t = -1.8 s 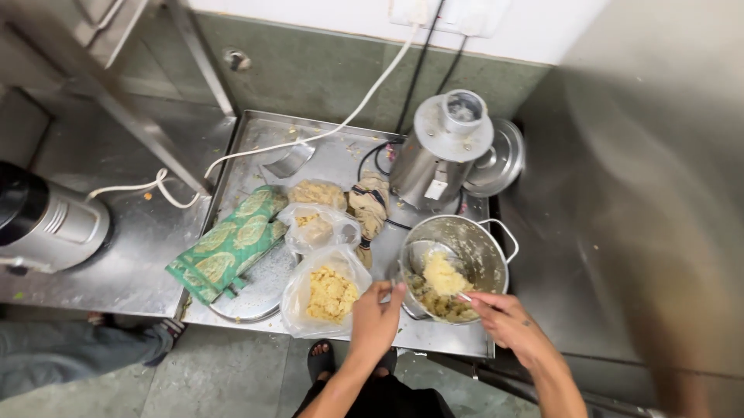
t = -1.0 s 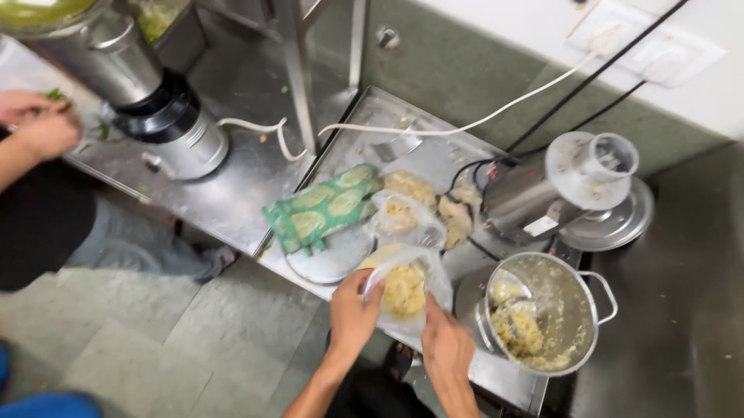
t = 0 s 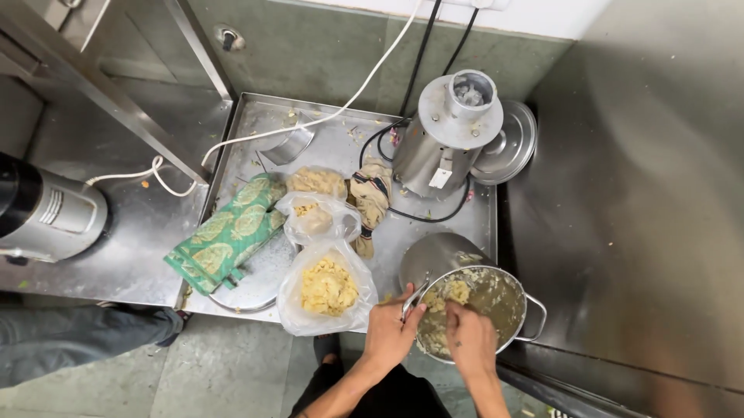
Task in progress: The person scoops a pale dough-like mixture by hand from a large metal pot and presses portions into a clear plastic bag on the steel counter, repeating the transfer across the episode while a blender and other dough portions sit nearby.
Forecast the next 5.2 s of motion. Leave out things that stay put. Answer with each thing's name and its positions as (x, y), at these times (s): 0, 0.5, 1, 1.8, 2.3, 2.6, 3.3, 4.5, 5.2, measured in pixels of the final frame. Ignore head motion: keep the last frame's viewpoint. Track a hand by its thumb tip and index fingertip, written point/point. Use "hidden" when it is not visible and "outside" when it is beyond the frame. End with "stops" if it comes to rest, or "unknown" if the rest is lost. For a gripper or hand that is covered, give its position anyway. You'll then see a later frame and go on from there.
large two-handled steel pot: (465, 303) (468, 299) (475, 311) (464, 302) (465, 294) (460, 296) (446, 272) (434, 272) (452, 299)
metal spoon: (453, 298) (454, 286) (461, 286) (479, 301) (479, 292) (466, 290) (429, 284) (403, 275) hidden
left hand: (421, 309)/(412, 315) (420, 300)/(415, 291) (428, 303)/(417, 314) (423, 295)/(414, 299) (429, 294)/(424, 283) (425, 293)/(420, 293) (396, 272)/(393, 291) (265, 300)/(248, 292) (403, 300)/(393, 305)
right hand: (449, 316)/(443, 305) (449, 304)/(444, 300) (461, 305)/(461, 308) (478, 323)/(480, 322) (476, 306)/(476, 307) (450, 313)/(450, 309) (442, 297)/(432, 292) (413, 301)/(410, 282) (441, 295)/(431, 285)

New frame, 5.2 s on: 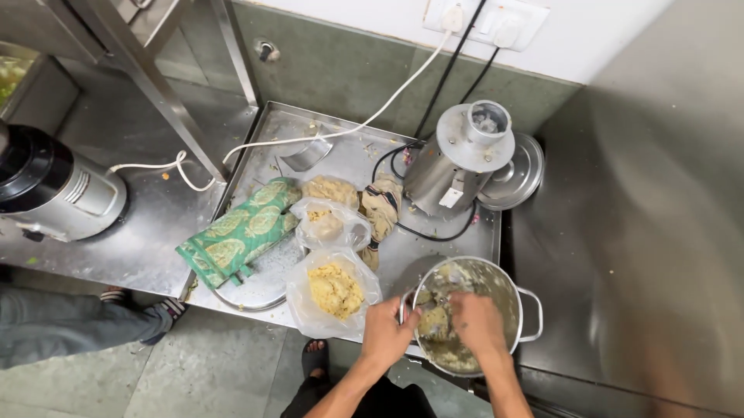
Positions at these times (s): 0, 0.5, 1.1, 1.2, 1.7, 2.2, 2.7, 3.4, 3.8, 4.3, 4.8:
large two-handled steel pot: (465, 313) (471, 334) (474, 327) (475, 326) (466, 300) (438, 281) (438, 281) (467, 317) (469, 318) (472, 319) (468, 327)
metal spoon: hidden hidden hidden hidden (453, 320) (360, 295) (432, 282) (460, 308) (458, 312) hidden hidden
left hand: (417, 310)/(407, 315) (428, 324)/(420, 318) (442, 327)/(437, 321) (441, 328)/(436, 323) (421, 294)/(414, 307) (298, 289)/(268, 281) (385, 298)/(373, 299) (418, 317)/(409, 310) (425, 310)/(411, 317) (433, 311)/(424, 306) (434, 315)/(426, 314)
right hand: (453, 311)/(443, 301) (458, 343)/(456, 343) (443, 354)/(440, 348) (434, 346)/(429, 344) (463, 334)/(453, 323) (374, 316)/(365, 294) (444, 306)/(444, 294) (464, 327)/(457, 313) (445, 330)/(445, 329) (480, 339)/(480, 344) (466, 352)/(471, 345)

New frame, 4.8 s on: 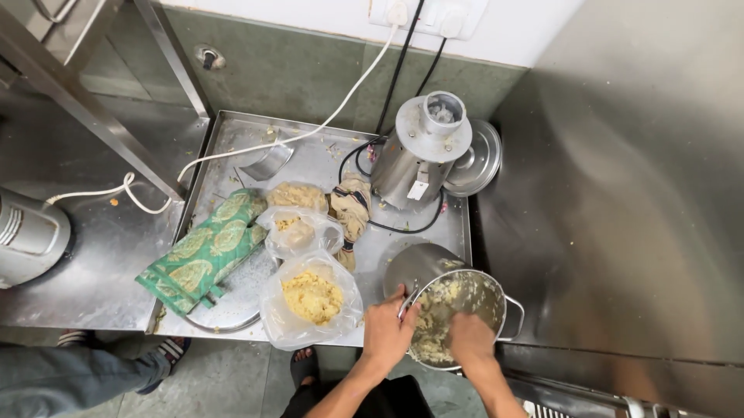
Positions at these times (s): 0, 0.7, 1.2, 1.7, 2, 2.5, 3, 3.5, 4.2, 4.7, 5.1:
large two-handled steel pot: (450, 310) (454, 304) (450, 292) (432, 268) (432, 268) (430, 265) (446, 304) (454, 308) (458, 301) (458, 303) (454, 293)
metal spoon: hidden hidden hidden (419, 288) (334, 293) (437, 281) hidden hidden hidden hidden hidden
left hand: (416, 303)/(408, 303) (420, 302)/(412, 306) (413, 289)/(406, 290) (327, 294)/(313, 286) (275, 302)/(271, 304) (420, 308)/(410, 326) (399, 312)/(394, 319) (409, 309)/(398, 313) (420, 302)/(412, 290) (420, 303)/(412, 296) (417, 297)/(410, 296)
right hand: (451, 333)/(455, 326) (442, 325)/(447, 318) (428, 309)/(420, 307) (433, 311)/(418, 298) (352, 319)/(343, 297) (453, 303)/(455, 289) (424, 312)/(423, 311) (428, 318)/(429, 320) (440, 313)/(436, 301) (457, 318)/(454, 316) (443, 324)/(437, 317)

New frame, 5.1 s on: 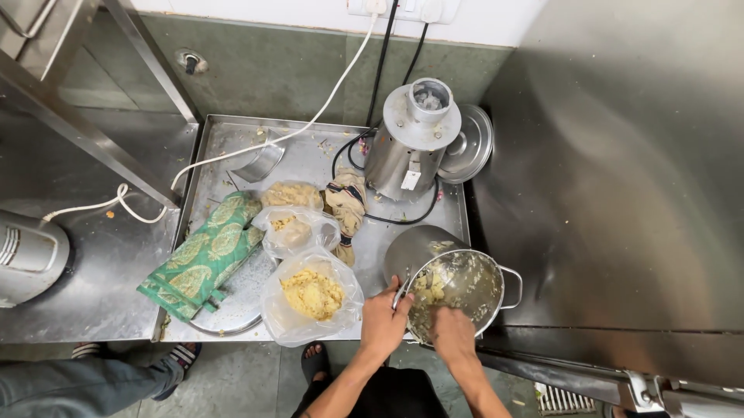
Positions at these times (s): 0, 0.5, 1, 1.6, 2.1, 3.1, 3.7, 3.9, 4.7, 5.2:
large two-handled steel pot: (448, 290) (445, 295) (444, 294) (444, 291) (441, 296) (418, 265) (412, 260) (429, 278) (441, 274) (417, 268)
metal spoon: hidden hidden hidden hidden hidden (313, 295) (445, 286) (474, 277) (446, 317) (406, 282)
left hand: (410, 297)/(404, 296) (405, 298)/(397, 290) (404, 300)/(396, 285) (409, 301)/(403, 298) (408, 299)/(401, 295) (254, 316)/(256, 315) (396, 295)/(389, 311) (401, 305)/(394, 321) (408, 271)/(402, 276) (335, 323)/(334, 323)
right hand: (441, 322)/(434, 315) (445, 316)/(440, 310) (454, 313)/(455, 318) (454, 307)/(455, 312) (414, 314)/(405, 311) (338, 317)/(325, 299) (457, 305)/(458, 293) (486, 307)/(481, 288) (465, 339)/(452, 329) (424, 305)/(412, 291)

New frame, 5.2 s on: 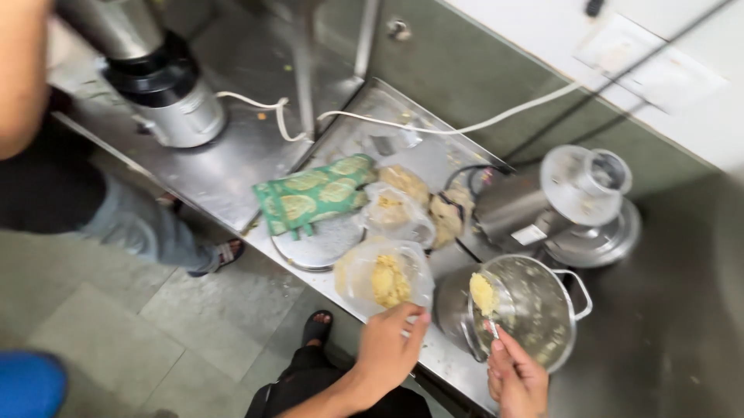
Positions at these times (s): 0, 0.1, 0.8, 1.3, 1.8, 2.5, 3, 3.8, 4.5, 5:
large two-handled steel pot: (515, 311) (515, 311) (508, 311) (518, 347) (519, 355) (536, 350) (524, 356) (526, 328) (515, 323) (515, 323)
metal spoon: (489, 317) (459, 298) (544, 359) hidden hidden (500, 380) (497, 406) (491, 366) (409, 292) (497, 328)
left hand: (425, 316)/(419, 314) (372, 303)/(362, 293) (469, 343)/(463, 341) (473, 343)/(464, 346) (475, 353)/(473, 347) (495, 330)/(485, 334) (486, 345)/(484, 333) (479, 303)/(463, 323) (365, 263)/(345, 251) (460, 318)/(439, 309)
right hand: (497, 348)/(489, 328) (458, 327)/(463, 308) (546, 381)/(551, 368) (520, 401)/(522, 401) (483, 406)/(483, 400) (514, 416)/(497, 399) outside (509, 399)/(493, 389) (422, 312)/(422, 295) (501, 356)/(506, 347)

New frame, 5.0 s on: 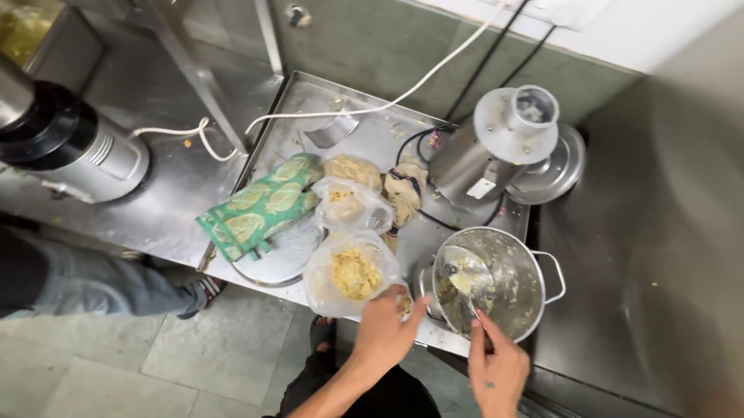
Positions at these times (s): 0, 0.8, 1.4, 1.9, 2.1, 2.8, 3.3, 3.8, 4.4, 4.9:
large two-handled steel pot: (485, 284) (500, 326) (495, 319) (504, 328) (493, 338) (508, 334) (492, 322) (490, 332) (498, 316) (485, 291)
metal spoon: (468, 297) (473, 296) (478, 280) hidden hidden hidden hidden hidden (464, 300) (439, 289)
left hand: (426, 300)/(406, 295) (444, 316)/(423, 325) (438, 298)/(427, 313) (451, 303)/(442, 304) (446, 314)/(427, 319) (467, 312)/(463, 301) (456, 301)/(451, 302) (448, 322)/(441, 323) (449, 295)/(437, 313) (342, 290)/(318, 269)
right hand: (477, 324)/(481, 313) (474, 324)/(468, 301) (476, 304)/(474, 297) (494, 320)/(492, 319) (501, 343)/(501, 342) (507, 341)/(505, 336) (494, 345)/(498, 341) (452, 342)/(457, 337) (475, 324)/(465, 308) (451, 319)/(448, 298)

